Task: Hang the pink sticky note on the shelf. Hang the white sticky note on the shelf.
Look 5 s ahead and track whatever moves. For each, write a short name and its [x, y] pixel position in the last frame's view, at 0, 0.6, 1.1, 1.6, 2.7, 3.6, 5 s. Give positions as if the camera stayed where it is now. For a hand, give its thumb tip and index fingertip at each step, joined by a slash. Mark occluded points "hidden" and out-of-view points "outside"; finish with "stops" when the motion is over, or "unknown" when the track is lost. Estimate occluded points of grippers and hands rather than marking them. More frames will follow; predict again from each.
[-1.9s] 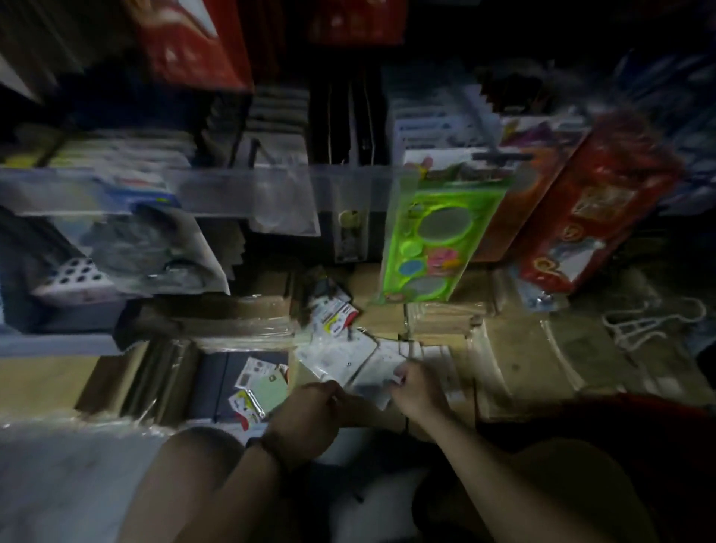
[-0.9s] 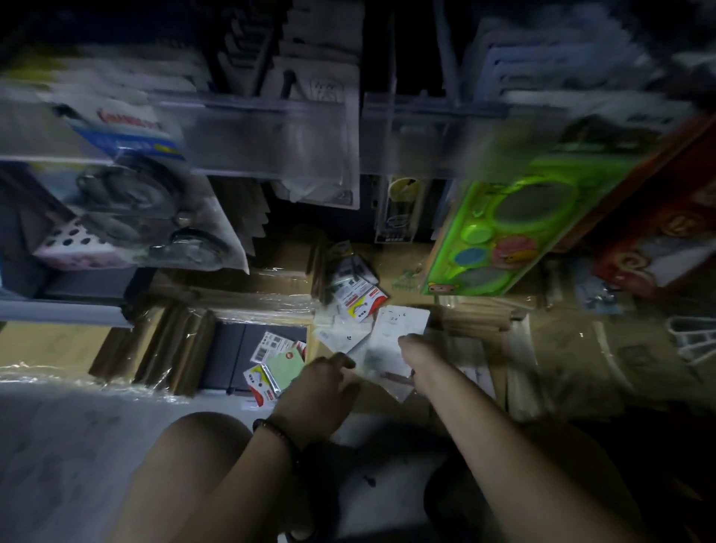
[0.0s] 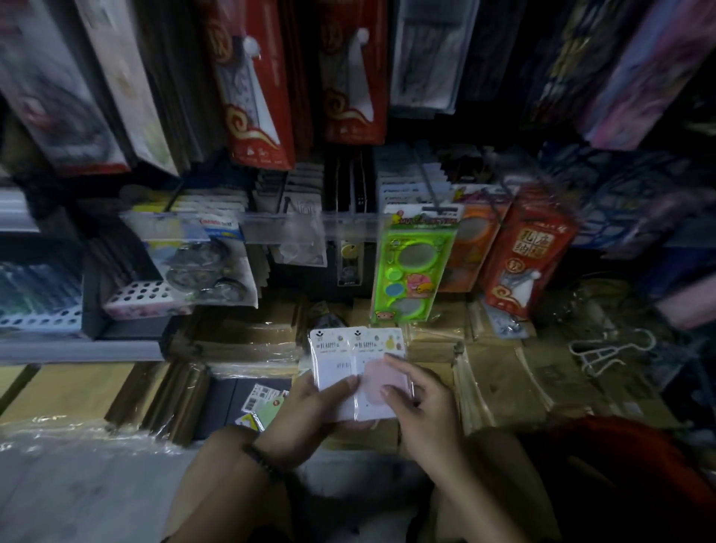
pink sticky note pack: [381, 373] [476, 119] hidden hidden hidden hidden hidden
white sticky note pack: [336, 373] [334, 144] outside outside outside outside hidden
left hand: [358, 382]/[362, 367] [391, 160]/[364, 70] unknown
right hand: [387, 388]/[385, 357] [505, 178]/[530, 75] unknown

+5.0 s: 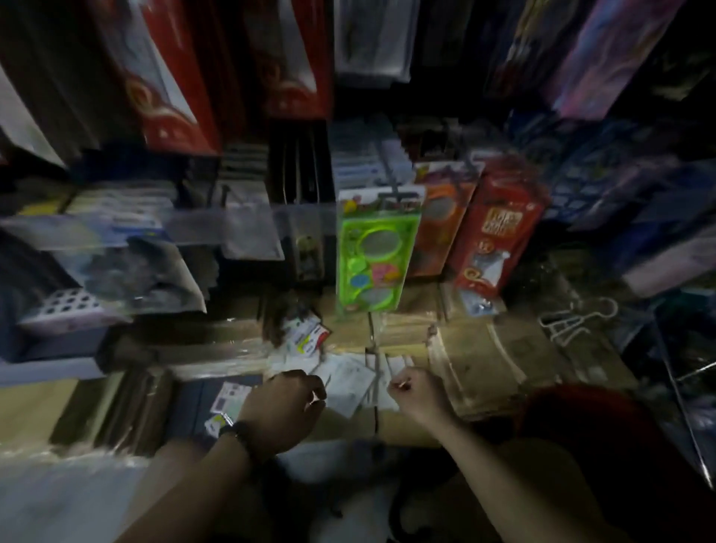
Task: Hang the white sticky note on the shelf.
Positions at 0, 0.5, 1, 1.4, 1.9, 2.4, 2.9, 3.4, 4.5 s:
white sticky note pack: hidden [347, 377] [339, 378] [349, 377] [363, 367] [361, 391] [389, 273] hidden hidden
white sticky note pack with leaf print: hidden hidden hidden [354, 373] [368, 362] [317, 371] [281, 255] hidden hidden
left hand: [326, 397]/[327, 394] [331, 401]/[335, 400] [335, 413]/[336, 404] [330, 405]/[329, 404] [368, 405]/[338, 355] [361, 407]/[352, 382] [312, 289]/[322, 279] unknown
right hand: [390, 390]/[390, 396] [341, 387]/[363, 351] [337, 390]/[359, 351] [353, 379]/[369, 359] [362, 367]/[359, 361] [367, 414]/[370, 365] [404, 318]/[414, 228] unknown

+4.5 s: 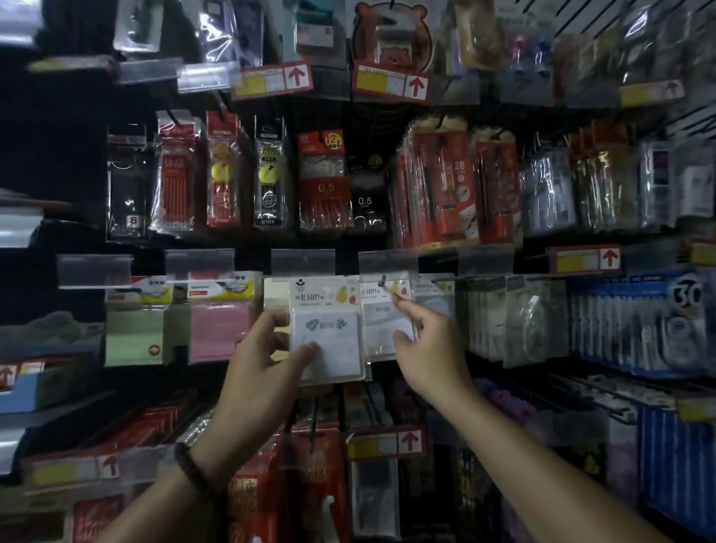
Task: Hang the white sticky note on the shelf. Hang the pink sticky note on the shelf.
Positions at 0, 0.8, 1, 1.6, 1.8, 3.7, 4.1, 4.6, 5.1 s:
white sticky note pack with leaf print: [327, 329] [383, 318] [387, 310] [383, 317] [382, 313] hidden hidden hidden hidden
left hand: [312, 342]/[309, 322] [367, 341]/[344, 291] [373, 334]/[371, 284] [376, 339]/[378, 295] [379, 340]/[378, 298] outside outside outside outside
right hand: [397, 332]/[399, 292] [406, 334]/[413, 290] [410, 324]/[418, 284] [395, 325]/[407, 290] [392, 327]/[404, 288] outside outside outside outside

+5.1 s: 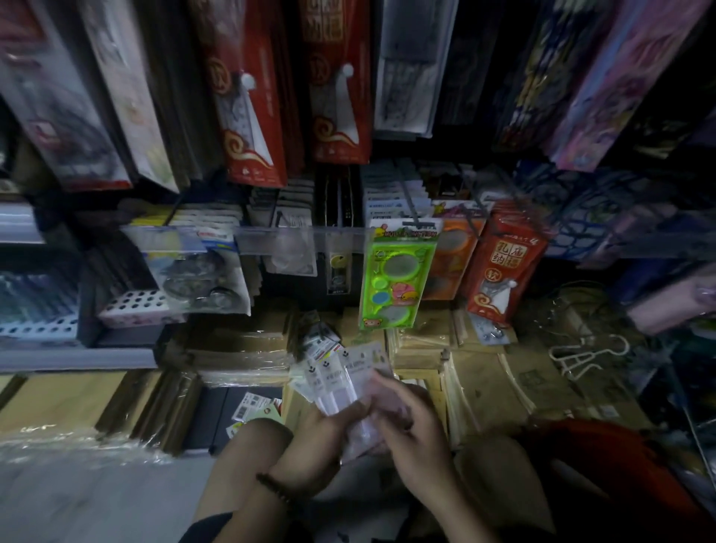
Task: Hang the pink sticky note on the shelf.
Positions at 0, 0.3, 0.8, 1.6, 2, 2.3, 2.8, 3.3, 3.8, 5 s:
pink sticky note pack: [375, 386] [399, 343] outside hidden outside outside hidden hidden hidden hidden
white sticky note pack: [345, 394] [339, 348] [381, 0] hidden hidden hidden outside outside outside hidden
white sticky note pack with leaf print: [321, 393] [305, 350] outside hidden hidden hidden hidden hidden hidden hidden
left hand: [371, 403]/[370, 385] [364, 382]/[363, 343] [376, 33]/[383, 27] unknown
right hand: [373, 409]/[373, 373] [407, 369]/[403, 322] [523, 71]/outside unknown

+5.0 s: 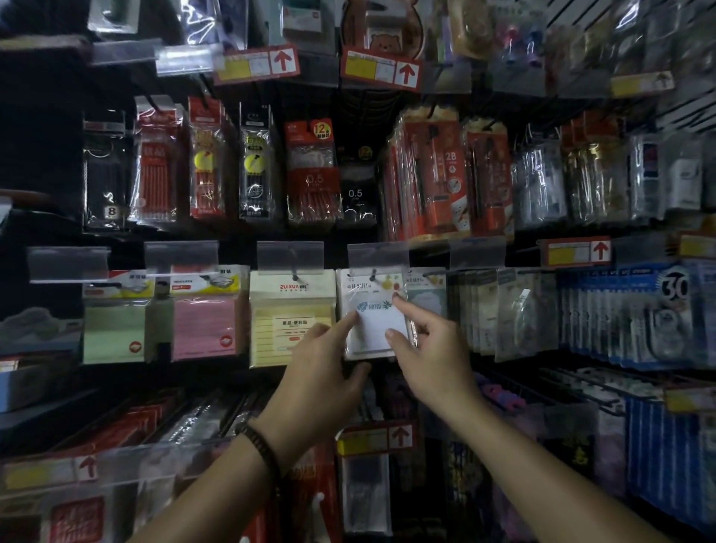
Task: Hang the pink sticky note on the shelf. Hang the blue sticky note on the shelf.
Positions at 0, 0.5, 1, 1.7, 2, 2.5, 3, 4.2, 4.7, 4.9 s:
blue sticky note pack: hidden hidden hidden outside outside outside outside outside [459, 461] [487, 374]
blue sticky note pack: hidden hidden hidden outside outside outside outside outside [393, 472] [417, 398]
left hand: [364, 352]/[349, 293] [373, 346]/[359, 300] [377, 511]/[380, 512] outside outside outside outside outside [394, 486]/[405, 453] [400, 408]/[415, 377]
right hand: [391, 331]/[398, 294] [378, 326]/[391, 286] [409, 447]/[402, 444] outside outside outside outside outside [484, 495]/[475, 450] [506, 397]/[505, 354]

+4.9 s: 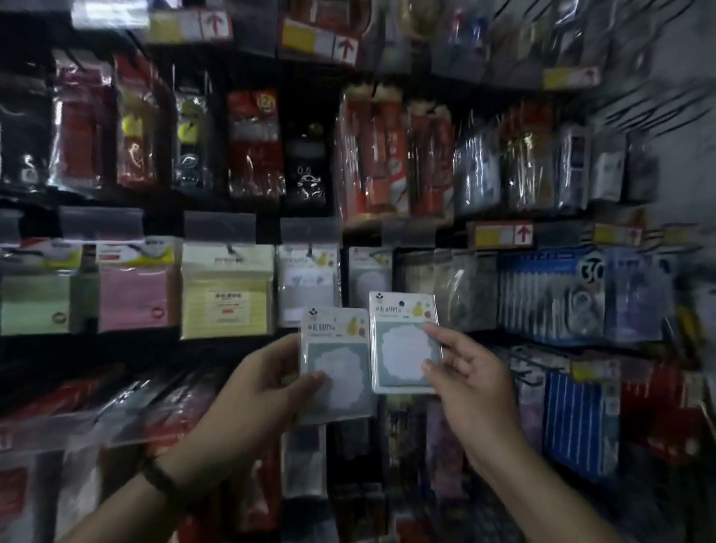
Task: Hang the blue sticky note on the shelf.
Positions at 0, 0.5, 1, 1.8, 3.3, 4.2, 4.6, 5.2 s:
blue sticky note pack: [405, 343] [401, 274] [389, 280] [370, 270] hidden hidden hidden hidden
blue sticky note pack: [337, 364] [336, 306] [351, 306] [406, 276] [386, 274] hidden hidden hidden
left hand: [320, 373]/[337, 345] [323, 314]/[325, 290] [337, 309]/[340, 291] [388, 291]/[376, 258] [387, 312]/[381, 273] outside outside outside
right hand: [422, 364]/[422, 325] [419, 292]/[420, 259] [407, 293]/[403, 266] [421, 285]/[430, 250] [395, 306]/[406, 264] outside outside outside

